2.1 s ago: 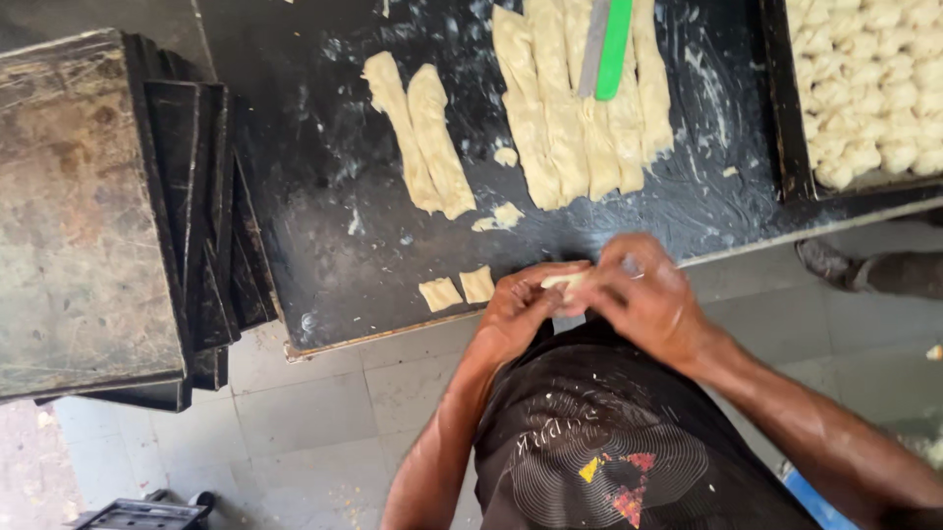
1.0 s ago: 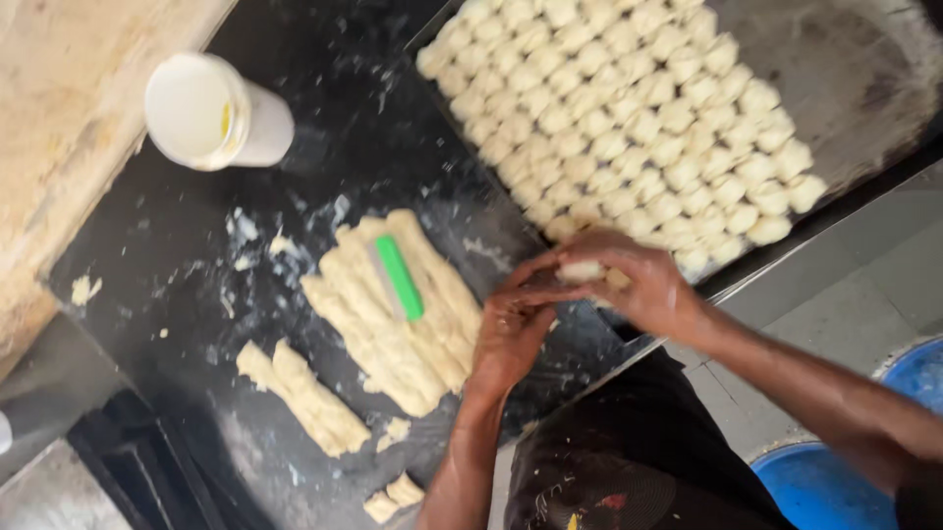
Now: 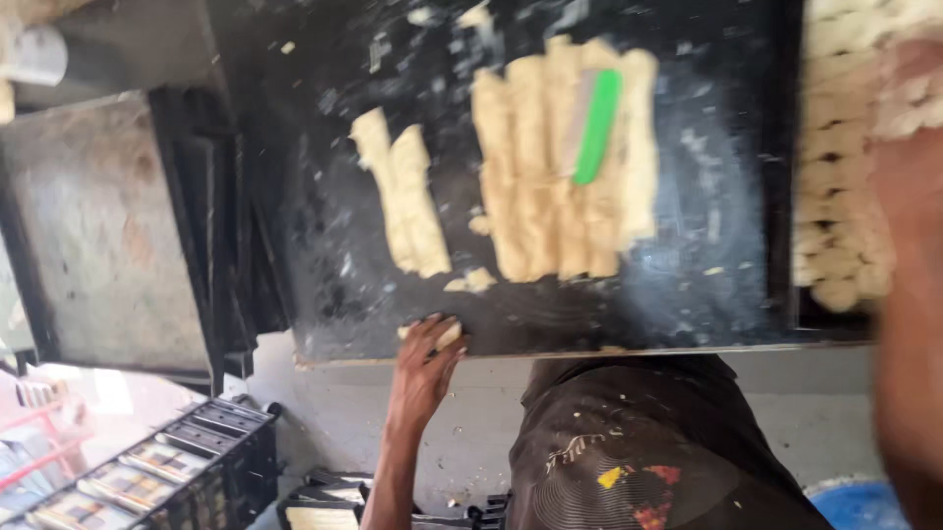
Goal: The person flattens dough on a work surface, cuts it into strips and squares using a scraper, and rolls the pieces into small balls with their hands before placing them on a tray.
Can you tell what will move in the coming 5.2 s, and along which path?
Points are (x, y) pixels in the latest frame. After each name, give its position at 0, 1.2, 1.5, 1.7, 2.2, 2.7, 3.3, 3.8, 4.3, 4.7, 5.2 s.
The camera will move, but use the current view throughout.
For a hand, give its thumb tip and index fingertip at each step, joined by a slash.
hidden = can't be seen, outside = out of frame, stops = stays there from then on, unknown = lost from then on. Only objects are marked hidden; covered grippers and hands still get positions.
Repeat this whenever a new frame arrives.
small dough square: (446, 334) (426, 365) (447, 361) (452, 373) (507, 475) (641, 314) hidden hidden hidden hidden hidden
small dough square: (408, 333) (408, 333) (408, 333) (408, 333) (408, 333) (408, 333) hidden hidden (486, 348) (497, 354) (489, 358)
left hand: (452, 354)/(458, 337) (440, 352)/(440, 321) (471, 350)/(483, 320) (465, 362)/(473, 335) (479, 325)/(476, 304) (605, 315)/(624, 301) (482, 254)/(487, 233) (408, 335)/(410, 321) (482, 354)/(488, 329) (496, 374)/(493, 327) (489, 366)/(497, 337)
right hand: (810, 141)/(823, 100) (451, 361)/(444, 342) (472, 374)/(463, 352) (482, 372)/(474, 352) (522, 426)/(499, 406) (636, 341)/(630, 321) outside (820, 201)/(811, 187) (628, 300)/(620, 287) (516, 354)/(514, 336) (508, 366)/(498, 347)

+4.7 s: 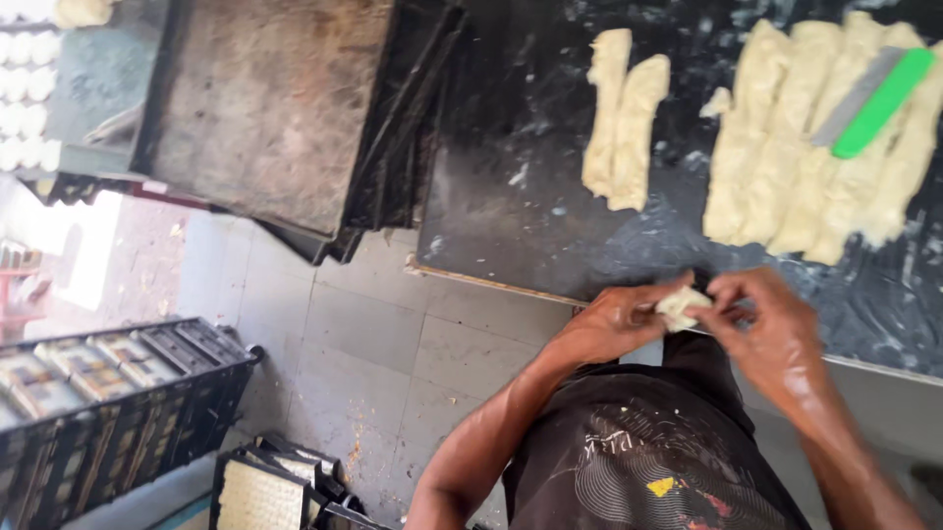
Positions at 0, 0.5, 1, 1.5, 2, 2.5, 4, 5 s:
small dough square: (681, 308) (672, 311) (776, 350) outside outside hidden hidden hidden
long dough strip: (741, 135) (741, 135) (741, 135) (741, 135) (741, 135) (741, 135) (709, 310) (734, 355)
left hand: (666, 329)/(680, 283) (665, 317)/(679, 295) (669, 279)/(668, 258) (895, 283)/(913, 280) outside (623, 222)/(624, 210) (790, 362)/(824, 282) (653, 351)/(656, 323)
right hand: (697, 318)/(704, 298) (695, 322)/(701, 296) (755, 332)/(748, 318) (935, 316)/outside outside outside (806, 366)/(811, 320) (754, 415)/(848, 347)

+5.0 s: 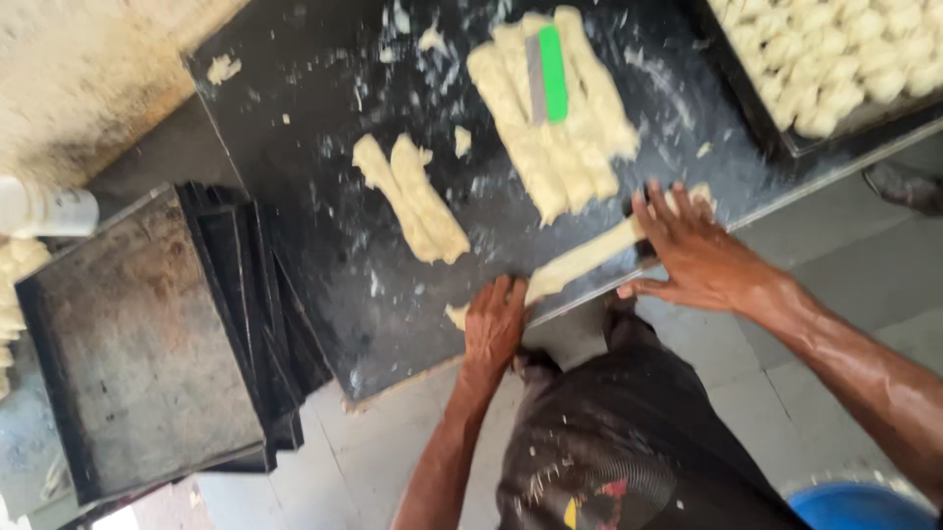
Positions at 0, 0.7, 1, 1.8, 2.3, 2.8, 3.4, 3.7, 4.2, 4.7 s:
green-handled dough scraper: (547, 75) (547, 75) (547, 75) (559, 47) (383, 268) (430, 256) (544, 218) (577, 201) (651, 144) (688, 131)
long dough strip: (579, 261) (517, 292) (499, 313) (520, 273) (520, 273) (520, 273) hidden hidden hidden hidden
left hand: (541, 299)/(524, 279) (425, 350)/(430, 325) (411, 376)/(389, 334) (403, 357)/(400, 332) (406, 366)/(382, 346) (405, 355)/(399, 330) (395, 339)/(385, 325) (437, 331)/(432, 314) (505, 289)/(500, 269) (576, 250)/(575, 234)
right hand: (625, 294)/(638, 190) (440, 417)/(443, 332) (411, 431)/(409, 347) (549, 53)/(550, 31) (385, 290)/(371, 263) (420, 273)/(410, 244) (535, 238)/(537, 207) (566, 216)/(568, 184) (640, 166)/(653, 121) (671, 146)/(689, 100)

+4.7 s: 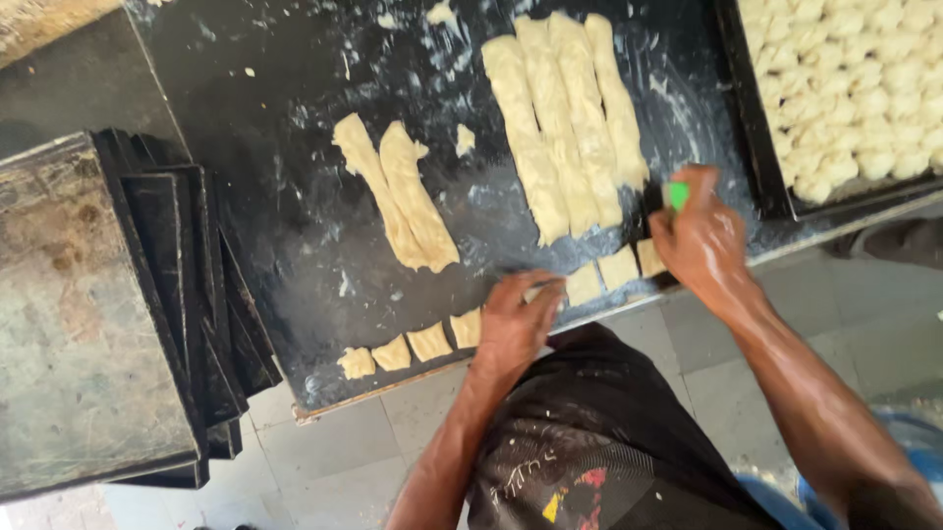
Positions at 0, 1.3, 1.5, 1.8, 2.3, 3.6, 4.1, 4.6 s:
green-handled dough scraper: (676, 196) (627, 94) stops
small dough square: (653, 256) (538, 303) (522, 302) (496, 320) (566, 271) hidden hidden hidden
small dough square: hidden (659, 260) (659, 260) (659, 260) (659, 260) (672, 250) (458, 218) (503, 252)
small dough square: hidden (687, 250) (687, 250) (687, 250) (687, 250) (687, 250) (524, 243) (482, 246)
left hand: (560, 299)/(561, 283) (548, 304)/(557, 273) (518, 313)/(530, 280) (497, 337)/(494, 306) (552, 272)/(558, 254) (667, 269)/(668, 233) (463, 230)/(461, 208) (502, 256)/(503, 231)
right hand: (659, 209)/(684, 171) (549, 318)/(540, 298) (539, 331)/(521, 313) (521, 320)/(509, 304) (562, 297)/(564, 258) outside (540, 268)/(537, 256) (544, 286)/(534, 269)

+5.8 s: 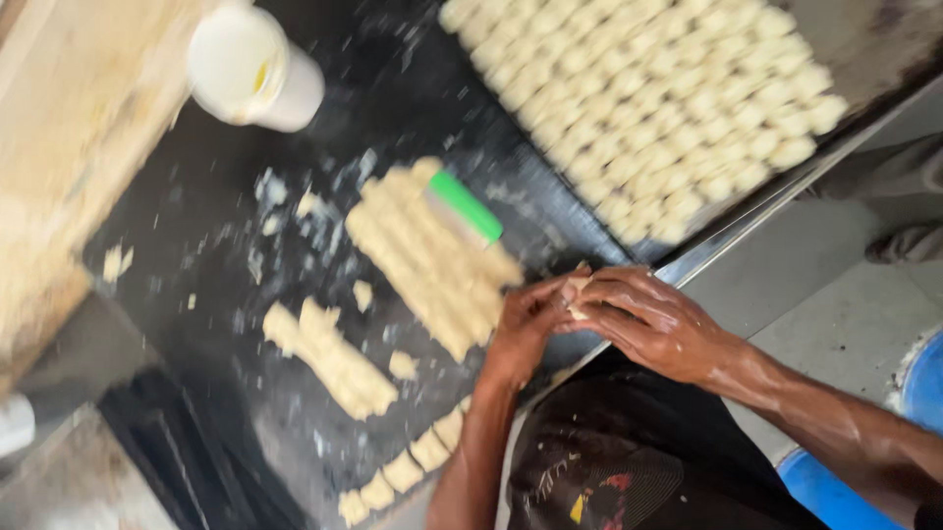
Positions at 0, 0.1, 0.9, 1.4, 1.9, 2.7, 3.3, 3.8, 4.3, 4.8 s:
small dough square: (579, 294) (598, 270) hidden hidden hidden hidden hidden hidden hidden hidden
small dough square: (531, 367) (531, 367) (531, 367) (525, 342) (460, 366) (465, 380) (470, 382) (532, 306) (854, 32) hidden
left hand: (570, 296)/(581, 273) (586, 287)/(597, 264) (435, 364)/(427, 343) (472, 378)/(476, 357) (394, 403)/(389, 380) (453, 424)/(449, 391) (456, 414)/(458, 387) (526, 326)/(533, 296) (525, 275)/(530, 256) (486, 423)/(485, 402)
right hand: (589, 323)/(574, 299) (604, 301)/(591, 273) unknown

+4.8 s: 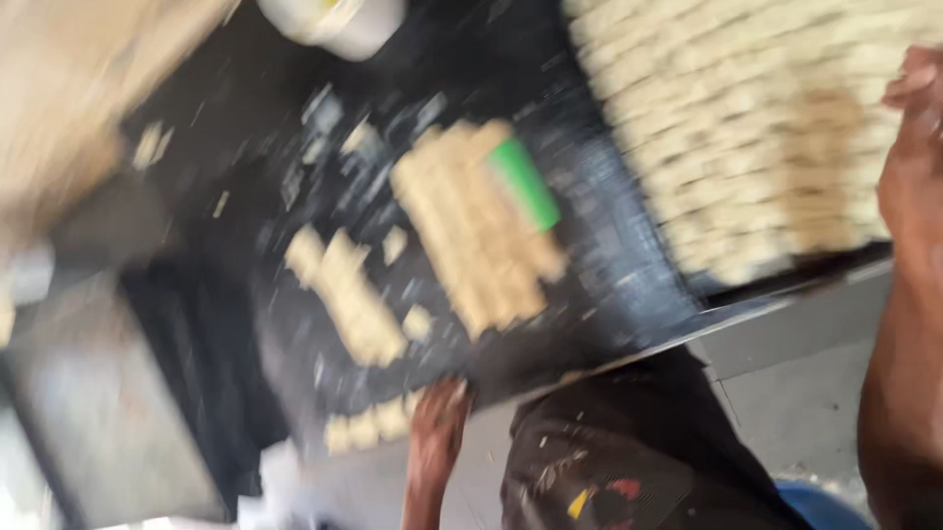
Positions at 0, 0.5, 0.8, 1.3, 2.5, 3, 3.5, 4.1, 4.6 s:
small dough square: (417, 322) (411, 348) hidden hidden hidden hidden hidden hidden hidden
small dough square: hidden (407, 379) (442, 362) (458, 370) (724, 256) hidden hidden hidden hidden
small dough square: (445, 390) (445, 390) (445, 390) hidden hidden (411, 438) (422, 390) (475, 390) (463, 390)
left hand: (462, 408)/(468, 388) (390, 399)/(381, 369) (422, 398)/(406, 353) (433, 410)/(435, 383) (593, 318)/(611, 307) (418, 440)/(411, 420) (411, 401)/(418, 369) (460, 434)/(447, 381) (445, 434)/(448, 415)
right hand: (899, 114)/(885, 104) (424, 347)/(411, 335) (423, 391)/(421, 374) (450, 403)/(442, 382) (759, 274)/(743, 266) outside (530, 290)/(526, 280) (464, 417)/(452, 382) (465, 419)/(455, 382)

